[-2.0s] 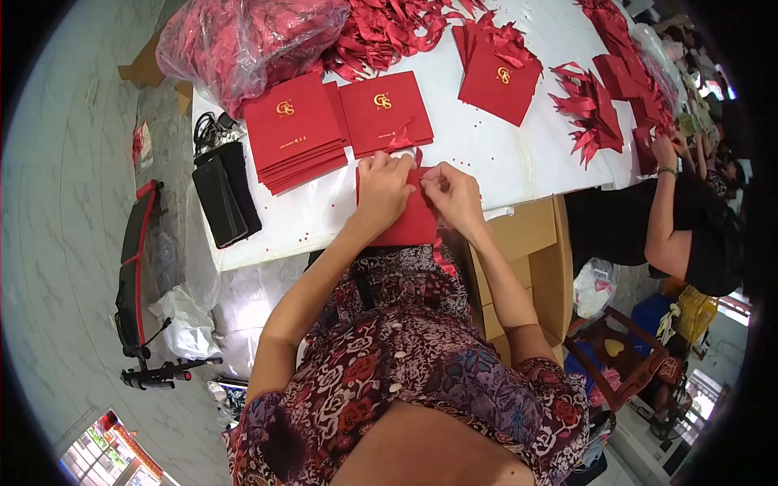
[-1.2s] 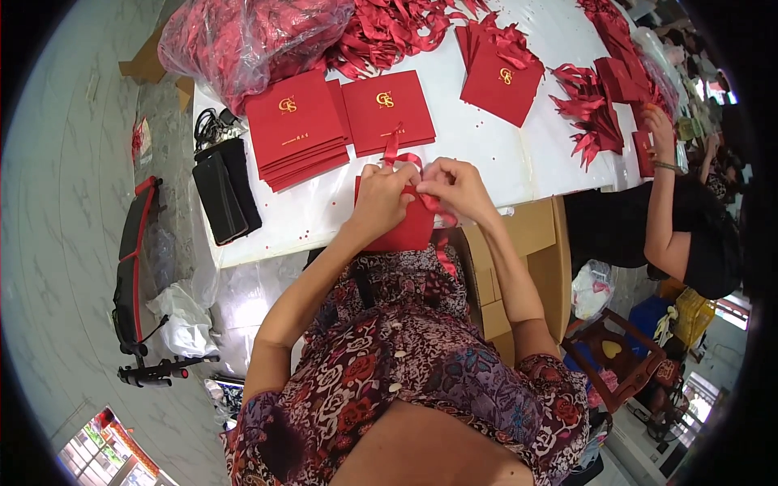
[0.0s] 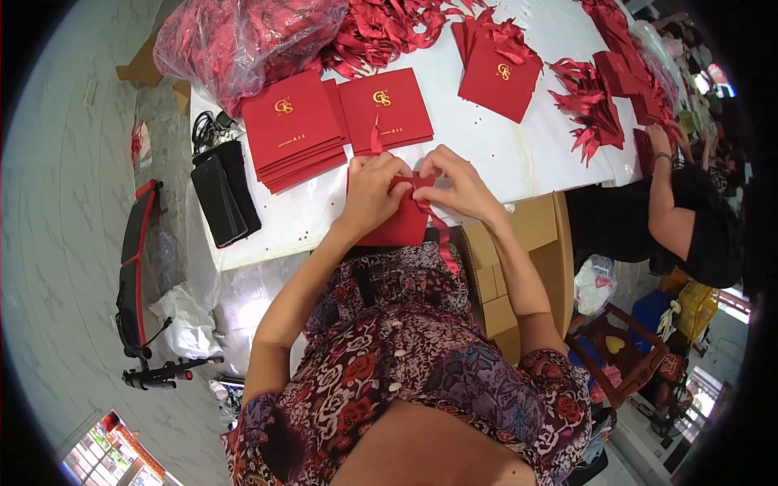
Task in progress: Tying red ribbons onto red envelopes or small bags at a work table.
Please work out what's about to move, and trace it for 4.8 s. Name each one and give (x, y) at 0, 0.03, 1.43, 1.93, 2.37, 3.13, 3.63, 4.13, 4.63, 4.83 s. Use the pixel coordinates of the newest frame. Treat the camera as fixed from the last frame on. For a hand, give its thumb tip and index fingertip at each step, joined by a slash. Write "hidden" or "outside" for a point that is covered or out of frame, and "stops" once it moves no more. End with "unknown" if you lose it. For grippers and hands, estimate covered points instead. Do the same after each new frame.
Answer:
red paper gift bag with gold logo: (391, 214) (393, 214) (403, 211) (402, 208) (398, 203) (397, 209) (404, 213) (418, 207) (410, 218) (408, 219)
red satin ribbon: (438, 227) (437, 227) (430, 192) (433, 193) (424, 191) (441, 170) (437, 169) (441, 174) (426, 214) (431, 217)
left hand: (408, 185)/(406, 178) (409, 186)/(407, 178) (419, 190)/(416, 182) (416, 175)/(407, 163) (396, 210)/(396, 210) (384, 191)/(377, 167) (380, 185)/(379, 172) (385, 184)/(386, 179) (401, 193)/(397, 186) (403, 196)/(403, 190)
right hand: (419, 196)/(428, 177) (418, 194)/(428, 176) (437, 139)/(435, 143) (434, 183)/(446, 193) (446, 176)/(461, 177) (399, 185)/(406, 180) (395, 190)/(402, 186) (396, 195)/(402, 189) (405, 183)/(408, 184) (401, 185)/(400, 187)

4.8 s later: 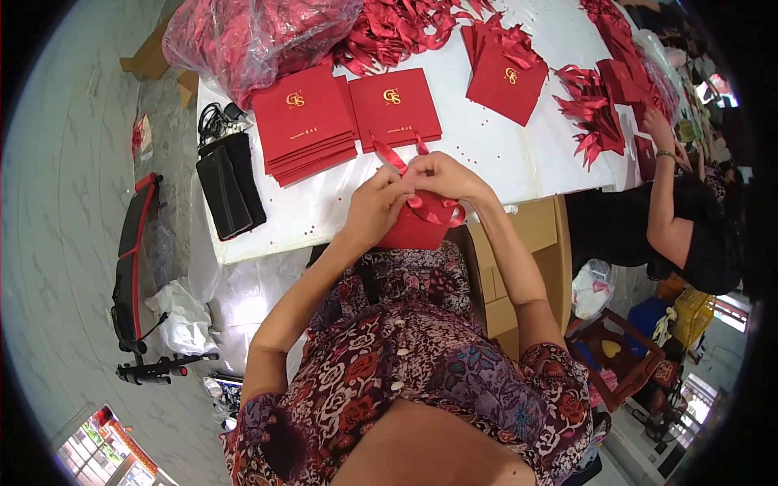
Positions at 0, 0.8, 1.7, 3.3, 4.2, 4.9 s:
red paper gift bag with gold logo: (413, 216) (417, 227) (421, 204) (510, 95) stops
red paper gift bag with gold logo: (394, 107) (394, 107) (394, 107) (400, 127) (405, 173) (407, 178)
red satin ribbon: (438, 215) (428, 218) (436, 206) (525, 70) stops
red satin ribbon: hidden hidden hidden hidden (389, 87) (479, 199)
left hand: (409, 193)/(409, 188) (405, 176)/(398, 164) (411, 178)/(402, 160) (409, 179)/(412, 151) (408, 195)/(411, 172) (406, 166)/(405, 156)
right hand: (406, 183)/(405, 185) (428, 159)/(442, 162) (433, 158)/(432, 161) (471, 98)/(473, 92) (415, 116)/(422, 112) (559, 194)/(554, 194)

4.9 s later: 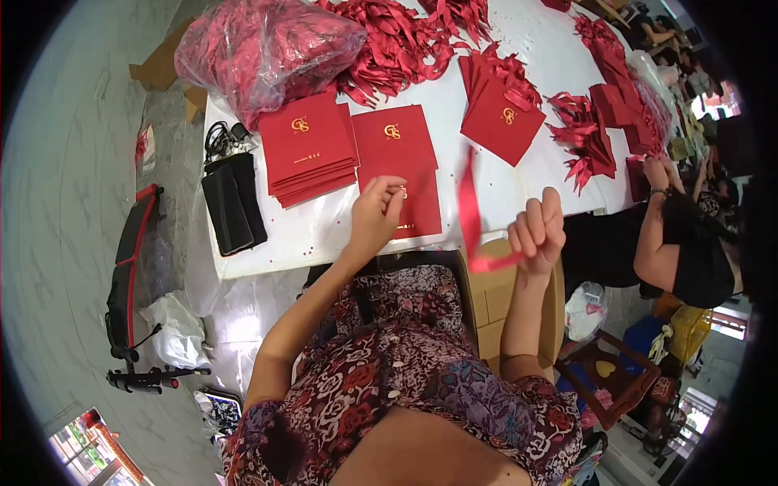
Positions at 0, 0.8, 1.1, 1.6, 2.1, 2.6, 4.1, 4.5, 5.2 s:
red paper gift bag with gold logo: (404, 204) (405, 218) (402, 224) (395, 230) (389, 231) (393, 231) (393, 227) (408, 230) (417, 232)
red satin ribbon: (470, 225) (437, 239) (436, 244) (431, 242) (422, 237) (426, 219) (410, 198) (431, 177) (432, 176)
left hand: (403, 193)/(403, 183) (406, 192)/(405, 171) (409, 197)/(413, 181) (402, 205)/(406, 192) (412, 212)/(415, 207) (408, 202)/(400, 194) (378, 214)/(364, 189) (391, 215)/(386, 193) (390, 209)/(393, 200)
right hand: (546, 219)/(541, 219) (421, 187)/(426, 183) (421, 192)/(427, 188) (414, 197)/(421, 196) (416, 203)/(423, 212) (435, 184)/(441, 185) (410, 200)/(412, 195) (404, 209)/(409, 208) (400, 212)/(409, 213)

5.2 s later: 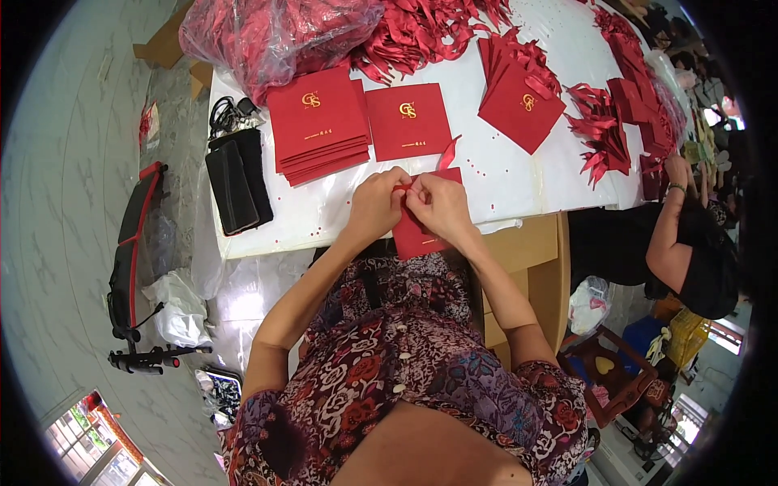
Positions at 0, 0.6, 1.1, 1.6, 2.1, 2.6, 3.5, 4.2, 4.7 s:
red paper gift bag with gold logo: (428, 215) (415, 223) (413, 226) (412, 228) (416, 230) (436, 196) (409, 211) (417, 212) (412, 219)
red satin ribbon: (446, 158) (419, 221) (419, 207) (419, 209) (418, 216) (449, 180) (424, 149) (422, 148) (402, 149)
red satin ribbon: hidden hidden hidden hidden hidden hidden hidden (458, 71) (485, 238)
left hand: (402, 191)/(404, 181) (413, 195)/(410, 188) (403, 186)/(395, 181) (410, 166)/(404, 162) (418, 167)/(412, 165) (412, 183)/(407, 168) (416, 236)/(427, 205) (424, 211)/(424, 174) (419, 205)/(417, 180)
right hand: (412, 194)/(421, 195) (414, 185)/(414, 187) (450, 143)/(453, 152) (442, 160)/(449, 161) (424, 161)/(420, 159) (482, 134)/(473, 135) (442, 90)/(442, 84) (476, 90)/(475, 86) (486, 207)/(489, 202)

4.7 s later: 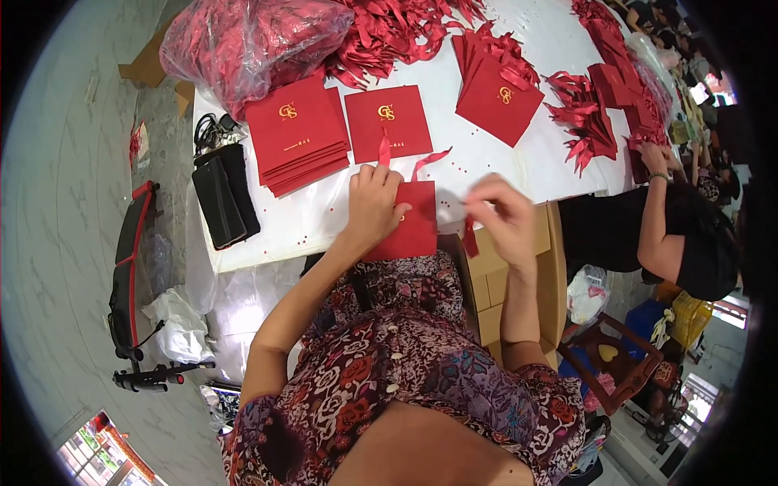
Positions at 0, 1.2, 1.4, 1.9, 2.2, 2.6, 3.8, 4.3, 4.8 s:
red paper gift bag with gold logo: (399, 221) (392, 220) (395, 221) (391, 214) (389, 212) (389, 212) (412, 212) (413, 217) (406, 225)
red satin ribbon: (385, 152) (387, 157) (390, 157) (370, 144) (374, 147) (374, 147) (379, 152) (380, 159) (396, 162)
red satin ribbon: (470, 236) (439, 218) (438, 219) (433, 203) (425, 196) (412, 190) (434, 179) (432, 180) (418, 224)
left hand: (406, 207)/(402, 182) (404, 204)/(410, 199) (418, 210)/(415, 203) (406, 180)/(396, 170) (431, 207)/(422, 191) (389, 208)/(391, 202) (375, 190)/(375, 182) (384, 195)/(387, 189) (399, 206)/(397, 201)
right hand: (469, 204)/(472, 199) (417, 196)/(422, 206) (413, 180)/(418, 190) (430, 206)/(442, 211) (418, 179)/(425, 190) (421, 194)/(432, 177) (392, 199)/(400, 200) (393, 201)/(403, 201) (405, 187)/(404, 190)

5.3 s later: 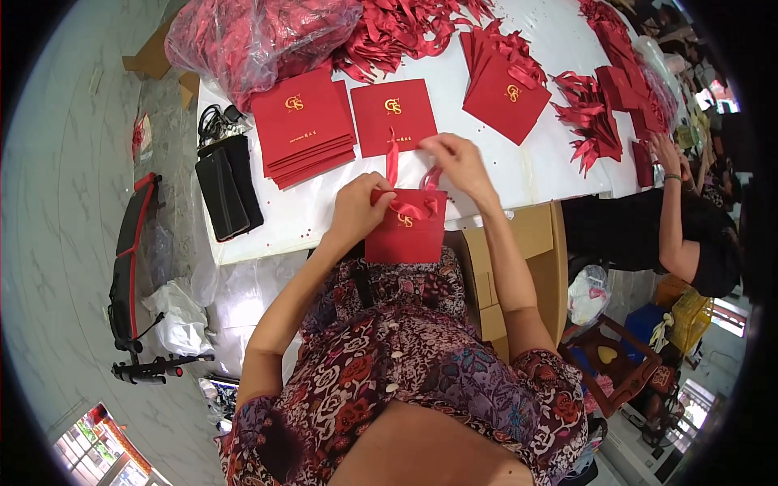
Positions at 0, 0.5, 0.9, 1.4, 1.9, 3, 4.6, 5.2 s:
red paper gift bag with gold logo: (406, 226) (409, 229) (407, 225) (410, 218) (430, 212) (511, 108) stops
red paper gift bag with gold logo: (394, 118) (394, 118) (394, 118) (394, 118) (394, 118) (403, 162) (400, 185) (400, 185)
red satin ribbon: (393, 163) (394, 159) (396, 153) (406, 152) (437, 150) hidden hidden hidden
red satin ribbon: (415, 210) (422, 213) (420, 213) (428, 211) (447, 180) (526, 83) stops
red satin ribbon: hidden hidden hidden hidden hidden hidden (458, 117) (464, 210)
left hand: (394, 194)/(386, 191) (399, 179)/(389, 167) (401, 174)/(392, 160) (413, 180)/(410, 160) (419, 211)/(411, 176) (418, 224)/(419, 188) (425, 184)/(426, 160) (440, 174)/(458, 150)
right hand: (428, 146)/(427, 152) (432, 161)/(448, 163) (422, 162)/(430, 164) (425, 161)/(423, 166) (456, 123)/(456, 127) (461, 103)/(466, 97) (533, 161)/(527, 163) (513, 184)/(507, 181)

